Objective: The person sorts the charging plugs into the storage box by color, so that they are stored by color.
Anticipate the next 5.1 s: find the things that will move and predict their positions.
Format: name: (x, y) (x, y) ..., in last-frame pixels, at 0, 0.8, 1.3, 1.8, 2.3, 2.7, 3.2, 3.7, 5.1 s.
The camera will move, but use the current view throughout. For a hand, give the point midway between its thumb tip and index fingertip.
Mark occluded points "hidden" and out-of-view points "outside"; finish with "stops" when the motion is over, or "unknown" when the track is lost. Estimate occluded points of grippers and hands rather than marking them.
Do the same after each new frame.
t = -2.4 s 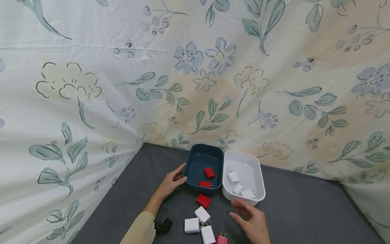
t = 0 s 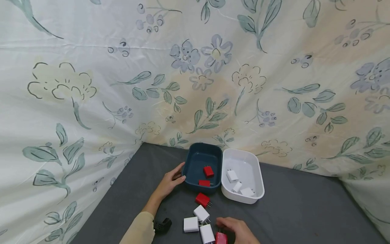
red charging plug: (221, 238) (222, 228) (221, 227) (222, 223) (219, 214) (215, 206) (213, 197) (212, 191) (204, 176)
right hand: (219, 233) (222, 225) (223, 227) (223, 221) (222, 212) (217, 204) (216, 195) (215, 188) (206, 173)

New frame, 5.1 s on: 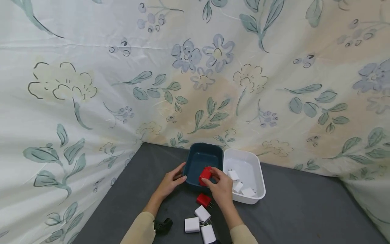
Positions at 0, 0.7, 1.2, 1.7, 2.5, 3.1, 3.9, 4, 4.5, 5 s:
red charging plug: (205, 176) (199, 176) (195, 180) (195, 174) stops
right hand: (207, 173) (201, 173) (200, 172) (207, 174) (213, 178) (216, 182) (216, 189) (217, 190) (212, 198) (210, 205)

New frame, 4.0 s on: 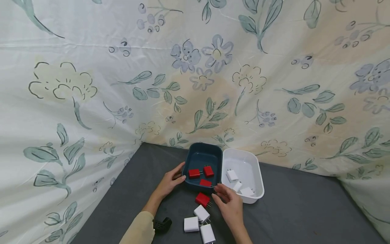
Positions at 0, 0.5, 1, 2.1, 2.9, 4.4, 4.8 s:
right hand: (216, 190) (211, 197) (210, 204) (205, 213) (208, 211) stops

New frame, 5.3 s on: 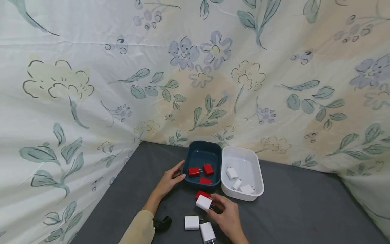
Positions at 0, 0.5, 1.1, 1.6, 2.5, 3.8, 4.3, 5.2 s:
white charging plug: (204, 203) (210, 196) (218, 187) (225, 181) (238, 175) (248, 172) (248, 170) (243, 178)
right hand: (210, 204) (216, 197) (224, 190) (232, 184) (245, 177) (255, 174) stops

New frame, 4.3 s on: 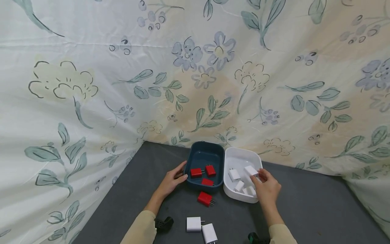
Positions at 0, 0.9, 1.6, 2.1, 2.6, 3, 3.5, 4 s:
white charging plug: (250, 171) (245, 180) stops
right hand: (258, 173) (259, 173) (256, 177) (254, 181) (251, 183) (248, 186) (243, 189) (239, 195)

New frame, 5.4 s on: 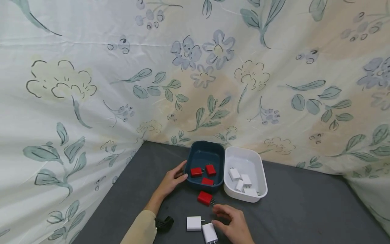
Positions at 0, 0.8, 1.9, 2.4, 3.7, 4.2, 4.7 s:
white charging plug: (210, 232) (209, 232) (209, 232) (209, 233) (208, 232) (209, 231) (213, 215)
right hand: (214, 215) (209, 225) (211, 228) (211, 228) (211, 228) (212, 226) (217, 212)

